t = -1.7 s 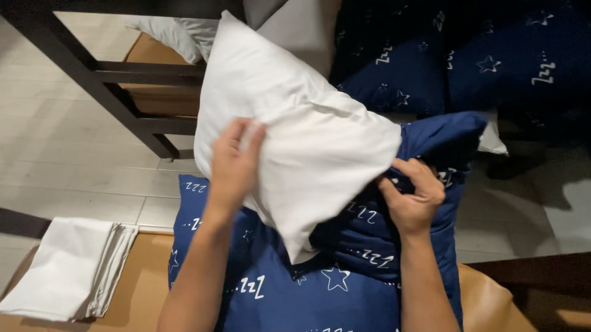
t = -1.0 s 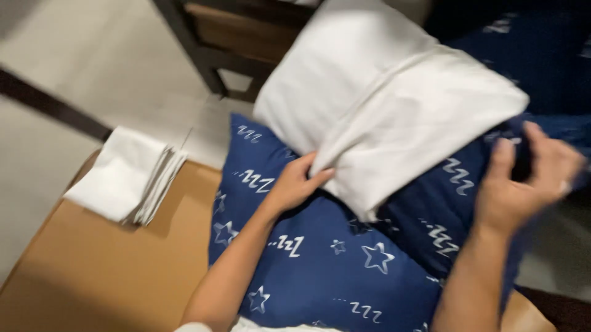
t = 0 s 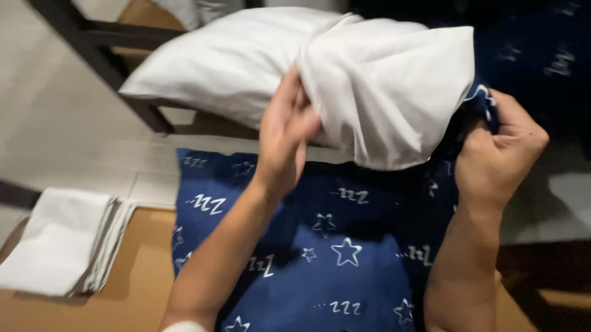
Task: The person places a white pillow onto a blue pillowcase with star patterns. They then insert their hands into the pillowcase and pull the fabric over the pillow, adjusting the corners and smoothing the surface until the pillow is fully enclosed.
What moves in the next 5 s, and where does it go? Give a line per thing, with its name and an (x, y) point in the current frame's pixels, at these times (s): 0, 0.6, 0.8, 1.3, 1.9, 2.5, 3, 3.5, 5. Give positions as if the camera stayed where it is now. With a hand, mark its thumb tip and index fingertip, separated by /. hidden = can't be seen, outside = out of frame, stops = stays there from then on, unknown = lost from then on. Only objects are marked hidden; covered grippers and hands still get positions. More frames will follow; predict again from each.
white pillowcase: (319, 78) (280, 141) (276, 152) (285, 161) (264, 158) (273, 150) (284, 146) (264, 130) (258, 172)
blue star-patterned pillow: (466, 129) (413, 169) (414, 181) (421, 194) (405, 185) (404, 196) (402, 203) (436, 142) (412, 199)
left hand: (318, 119)/(316, 55) (240, 160)/(234, 154) (240, 176)/(237, 164) (287, 155)/(273, 153) (221, 169)/(228, 171) (252, 193)/(253, 190) (254, 182)/(247, 155) (295, 180)/(283, 157) (245, 228)/(257, 216)
right hand: (476, 112)/(474, 85) (411, 198)/(391, 170) (386, 241)/(367, 207) (373, 258)/(357, 235) (363, 280)/(360, 241) (390, 118)/(400, 83) (381, 135)/(387, 113) (376, 196)/(350, 184) (358, 272)/(357, 233)

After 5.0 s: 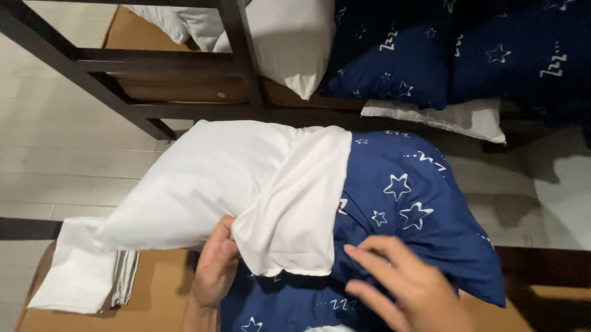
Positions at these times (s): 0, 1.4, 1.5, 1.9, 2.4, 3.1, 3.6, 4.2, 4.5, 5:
white pillowcase: (245, 189) (223, 190) (225, 188) (233, 185) (238, 187) (234, 195) (237, 188) (266, 182) (264, 174) (267, 187)
blue star-patterned pillow: (406, 207) (387, 207) (389, 207) (384, 210) (387, 199) (371, 214) (375, 215) (392, 212) (409, 214) (386, 213)
right hand: (353, 289)/(349, 249) (334, 202)/(337, 177) (336, 198)/(340, 173) (336, 192)/(340, 169) (362, 179)/(361, 159) (347, 154)/(351, 141) (345, 165)/(344, 141) (372, 133)/(361, 130) (369, 123)/(362, 125) (341, 131)/(338, 124)

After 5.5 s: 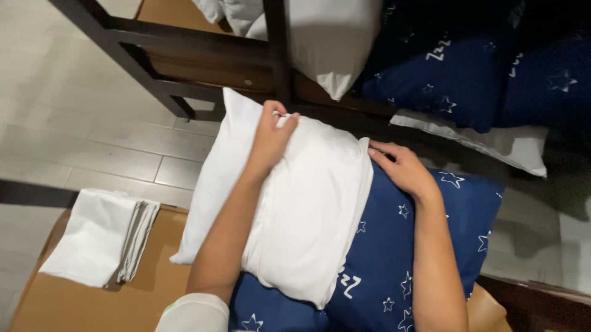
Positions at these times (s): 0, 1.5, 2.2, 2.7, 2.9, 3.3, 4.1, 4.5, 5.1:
white pillowcase: (282, 198) (277, 193) (304, 212) (309, 202) (314, 204) (317, 211) (313, 211) (304, 208) (310, 211)
blue star-patterned pillow: (406, 244) (405, 256) (466, 259) (476, 263) (485, 264) (487, 272) (479, 266) (471, 257) (469, 256)
left hand: (298, 117)/(286, 113) (226, 223)/(221, 212) (323, 245)/(313, 220) (310, 233)/(297, 229) (287, 223)/(288, 236) (263, 230)/(257, 231) (251, 228)/(232, 223) (247, 219)/(229, 213) (260, 256)/(247, 234)
right hand: (370, 155)/(367, 145) (378, 152)/(373, 137) (358, 288)/(348, 281) (354, 296)/(358, 287) (358, 298)/(375, 290) (359, 310)/(365, 306) (357, 329)/(364, 295) (358, 320)/(367, 289) (362, 310)/(379, 304)

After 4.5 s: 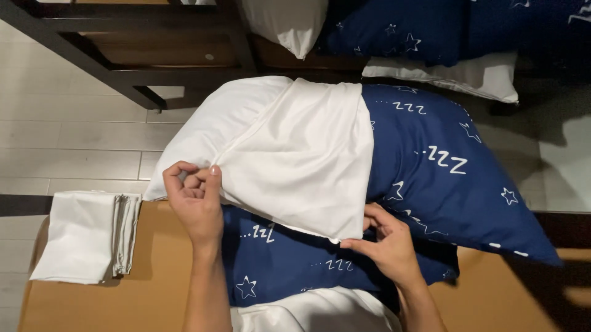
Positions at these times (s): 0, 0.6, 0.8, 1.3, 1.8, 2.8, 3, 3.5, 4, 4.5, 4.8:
white pillowcase: (272, 152) (282, 156) (290, 149) (273, 144) (282, 144) (273, 140) (275, 131) (268, 157) (266, 154) (272, 150) (268, 153)
blue star-patterned pillow: (439, 166) (438, 166) (438, 165) (428, 160) (443, 158) (430, 159) (418, 156) (419, 180) (418, 182) (436, 187) (433, 200)
left hand: (216, 172)/(196, 169) (240, 208)/(223, 189) (249, 209)/(234, 196) (233, 188)/(215, 172) (235, 188)/(250, 191) (265, 147)/(240, 133) (320, 165)/(304, 135) (405, 264)/(416, 256) (441, 317)/(422, 281) (441, 261)/(456, 210) (443, 264)/(458, 216)
right hand: (343, 249)/(349, 220) (347, 241)/(363, 232) (350, 238)/(356, 229) (343, 235)/(341, 227) (344, 225)/(354, 218) (431, 213)/(477, 192) (483, 207)/(489, 208) (475, 230)/(483, 211) (469, 155)/(469, 147) (515, 115)/(537, 90) (449, 140)/(452, 124)

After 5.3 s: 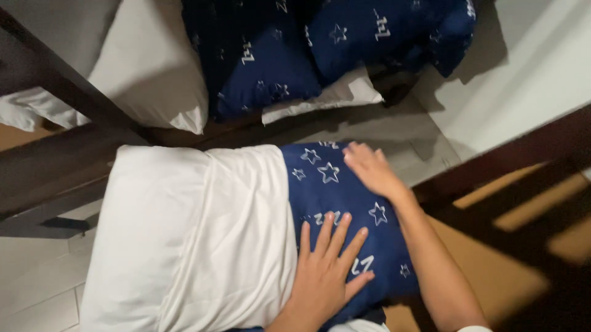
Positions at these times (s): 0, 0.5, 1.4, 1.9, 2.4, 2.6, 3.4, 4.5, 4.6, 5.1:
white pillowcase: (189, 235) (191, 235) (204, 237) (176, 255) (143, 225) (146, 230) (144, 263) (196, 228) (203, 226) (193, 226)
blue star-patterned pillow: (346, 217) (344, 216) (351, 227) (325, 226) (315, 129) (316, 140) (320, 161) (332, 176) (332, 173) (329, 179)
left hand: (371, 274)/(363, 229) (369, 269)/(360, 225) (370, 284)/(364, 237) (171, 273)/(146, 259) (135, 309)/(141, 299) (146, 310)/(132, 279) (131, 261)/(124, 276) (175, 269)/(173, 280) (133, 284)/(144, 275) (119, 302)/(143, 284)
right hand: (349, 162)/(347, 150) (303, 161)/(293, 153) (296, 151)/(298, 138) (266, 166)/(258, 150) (291, 145)/(285, 135) (294, 166)/(291, 157) (286, 203)/(255, 174) (311, 244)/(293, 233) (314, 237)/(295, 228) (300, 273)/(292, 258)

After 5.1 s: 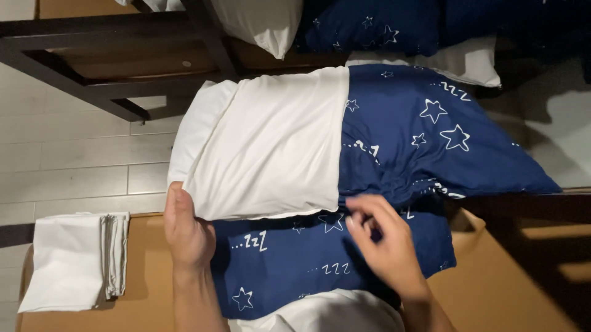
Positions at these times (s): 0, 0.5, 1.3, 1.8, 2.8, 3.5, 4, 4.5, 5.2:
white pillowcase: (259, 143) (259, 156) (273, 156) (271, 155) (267, 161) (271, 165) (264, 170) (266, 150) (283, 147)
blue star-patterned pillow: (420, 138) (421, 148) (430, 150) (430, 135) (430, 140) (427, 158) (412, 165) (408, 163) (441, 154)
left hand: (180, 189)/(201, 181) (165, 191)/(188, 179) (184, 199)/(190, 184) (173, 230)/(170, 226) (218, 240)/(215, 208) (224, 95)/(208, 64) (193, 206)/(178, 185) (176, 214)/(176, 229) (245, 161)/(228, 158)
right hand: (350, 224)/(346, 208) (336, 237)/(344, 235) (356, 231)/(368, 234) (361, 213)/(372, 213) (384, 135)/(388, 119) (360, 116)/(363, 92) (366, 105)/(381, 87) (392, 82)/(400, 68) (380, 219)/(383, 212)

